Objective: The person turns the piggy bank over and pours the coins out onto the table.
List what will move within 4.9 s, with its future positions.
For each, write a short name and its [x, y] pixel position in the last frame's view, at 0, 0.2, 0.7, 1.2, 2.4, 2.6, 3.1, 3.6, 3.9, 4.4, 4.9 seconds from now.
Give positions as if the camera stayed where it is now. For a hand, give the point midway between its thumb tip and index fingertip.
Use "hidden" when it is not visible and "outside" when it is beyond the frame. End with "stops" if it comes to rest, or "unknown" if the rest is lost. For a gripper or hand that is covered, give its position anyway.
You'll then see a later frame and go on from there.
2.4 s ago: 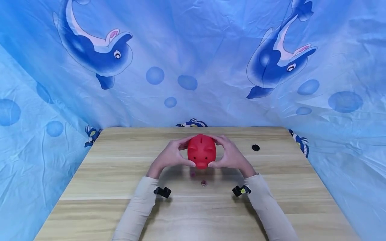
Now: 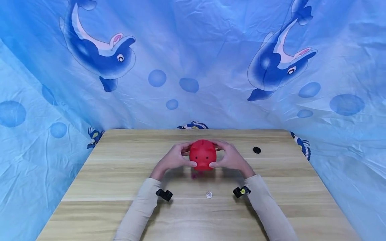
silver coin: hidden hidden hidden hidden hidden hidden hidden [205, 189] [214, 221] [214, 233] [214, 233]

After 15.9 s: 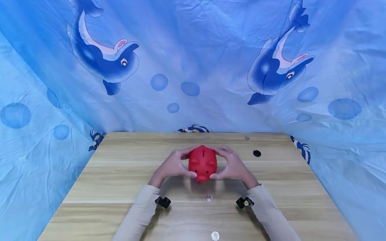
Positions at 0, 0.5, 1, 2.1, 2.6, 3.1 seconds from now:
red piggy bank: [203, 163] [202, 163] [203, 162] [214, 152] stops
left hand: [195, 162] [195, 162] [196, 160] [208, 151] [209, 153] [209, 154]
right hand: [206, 163] [206, 163] [207, 161] [218, 152] [218, 154] [217, 155]

